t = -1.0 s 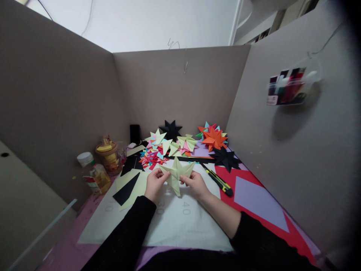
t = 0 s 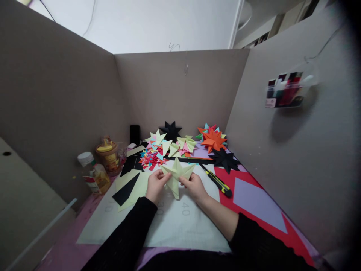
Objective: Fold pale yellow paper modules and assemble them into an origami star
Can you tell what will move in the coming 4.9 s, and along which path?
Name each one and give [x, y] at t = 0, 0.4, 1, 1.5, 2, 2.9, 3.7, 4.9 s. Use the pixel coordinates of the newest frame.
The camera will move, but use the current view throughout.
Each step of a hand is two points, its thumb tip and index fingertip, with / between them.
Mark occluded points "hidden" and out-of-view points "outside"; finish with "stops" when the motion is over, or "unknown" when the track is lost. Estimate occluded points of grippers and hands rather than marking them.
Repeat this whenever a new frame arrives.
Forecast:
pale yellow folded paper module: [171, 181] [170, 181] [169, 180] [171, 181] [169, 182] [169, 172] [169, 177] hidden
right hand: [179, 177]/[180, 179] [178, 178]/[179, 181] [177, 178]/[178, 181] [177, 179]/[176, 174] [175, 181]/[173, 178] [181, 177]/[179, 175] stops

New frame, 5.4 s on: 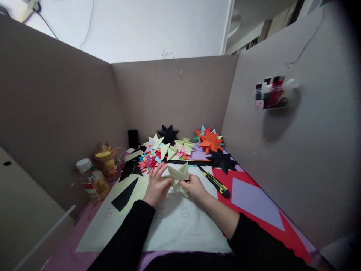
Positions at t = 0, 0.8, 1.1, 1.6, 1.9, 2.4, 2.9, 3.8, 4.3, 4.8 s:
left hand: [170, 183]/[173, 181] [180, 175]/[172, 171] [179, 175]/[173, 172] [164, 172]/[171, 171] [172, 176]/[165, 164] [167, 177]/[164, 173] [169, 181]/[171, 177] [166, 178]/[168, 179] stops
right hand: [180, 181]/[177, 180] [184, 176]/[184, 180] [182, 178]/[181, 179] [184, 176]/[182, 178] [183, 177]/[180, 173] [181, 183]/[177, 178] [181, 182]/[178, 178] [180, 183]/[179, 184] [178, 183]/[176, 183] [179, 177]/[178, 179]

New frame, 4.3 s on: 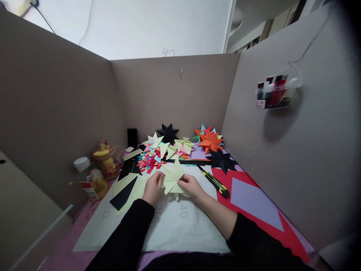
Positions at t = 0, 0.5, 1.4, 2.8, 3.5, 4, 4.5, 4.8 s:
left hand: [164, 177]/[166, 178] [164, 176]/[165, 179] [169, 178]/[167, 179] [170, 178]/[165, 177] [168, 178]/[166, 181] [169, 178]/[166, 178] [171, 177]/[164, 174] [173, 180]/[165, 175]
right hand: [177, 183]/[176, 182] [179, 177]/[177, 178] [177, 180]/[175, 177] [178, 179]/[179, 181] [179, 179]/[181, 182] [177, 181]/[176, 177] [175, 182]/[176, 179] [177, 180]/[176, 175]

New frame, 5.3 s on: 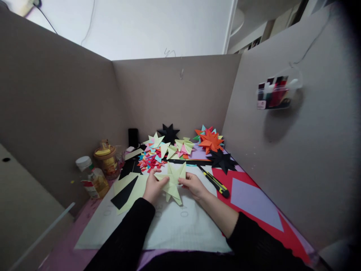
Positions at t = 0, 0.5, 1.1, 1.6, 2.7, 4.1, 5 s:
pale yellow partly assembled origami star: [174, 181] [176, 181] [201, 168] [202, 169] [181, 185] [189, 169] [187, 171]
pale yellow folded paper module: [164, 149] [164, 149] [170, 148] [164, 137] [170, 165] [174, 183] [176, 180]
left hand: [169, 177]/[161, 172] [172, 176]/[164, 168] [170, 148]/[168, 148] [167, 138]/[165, 140] [163, 171]/[167, 167] [170, 175]/[167, 175] [170, 175]/[168, 176]
right hand: [178, 180]/[177, 177] [175, 186]/[174, 179] [201, 168]/[203, 172] [201, 170]/[202, 172] [181, 189]/[179, 187] [188, 171]/[189, 166] [185, 173]/[185, 169]

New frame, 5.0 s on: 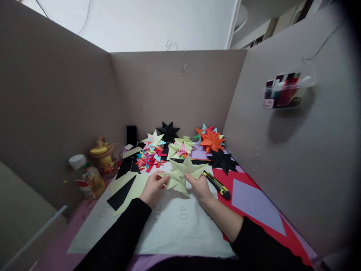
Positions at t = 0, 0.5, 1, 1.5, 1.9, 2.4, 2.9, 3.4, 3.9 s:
pale yellow partly assembled origami star: [187, 172] [185, 175] [184, 175] [181, 179] [180, 180] [178, 179] [180, 178] [172, 173] [175, 183]
left hand: [170, 176]/[167, 177] [170, 174]/[167, 176] [170, 174]/[166, 177] [171, 176]/[164, 178] [168, 174]/[166, 176] [161, 170]/[162, 177] [166, 172]/[165, 176] [167, 172]/[162, 168] [172, 179]/[167, 171]
right hand: [185, 174]/[185, 170] [182, 177]/[182, 172] [181, 178]/[181, 171] [179, 180]/[177, 173] [181, 178]/[180, 177] [178, 180]/[179, 177] [178, 180]/[179, 173] [194, 175]/[182, 165] [188, 191]/[176, 183]

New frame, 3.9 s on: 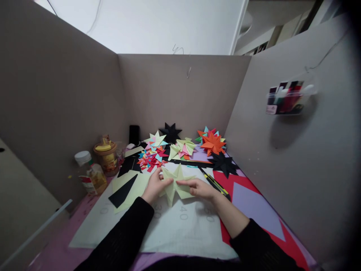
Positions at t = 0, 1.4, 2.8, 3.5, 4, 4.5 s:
pale yellow partly assembled origami star: [177, 183] [180, 175] [179, 176] [179, 176] [179, 174] [180, 173]
left hand: [174, 179]/[169, 171] [166, 174]/[165, 170] [165, 177]/[165, 176] [163, 172]/[165, 169] [160, 170]/[156, 168] [161, 171]/[157, 166]
right hand: [190, 191]/[178, 183] [185, 181]/[177, 178] [184, 180]/[177, 177] [185, 180]/[177, 178] [188, 178]/[179, 177] [189, 176]/[180, 175]

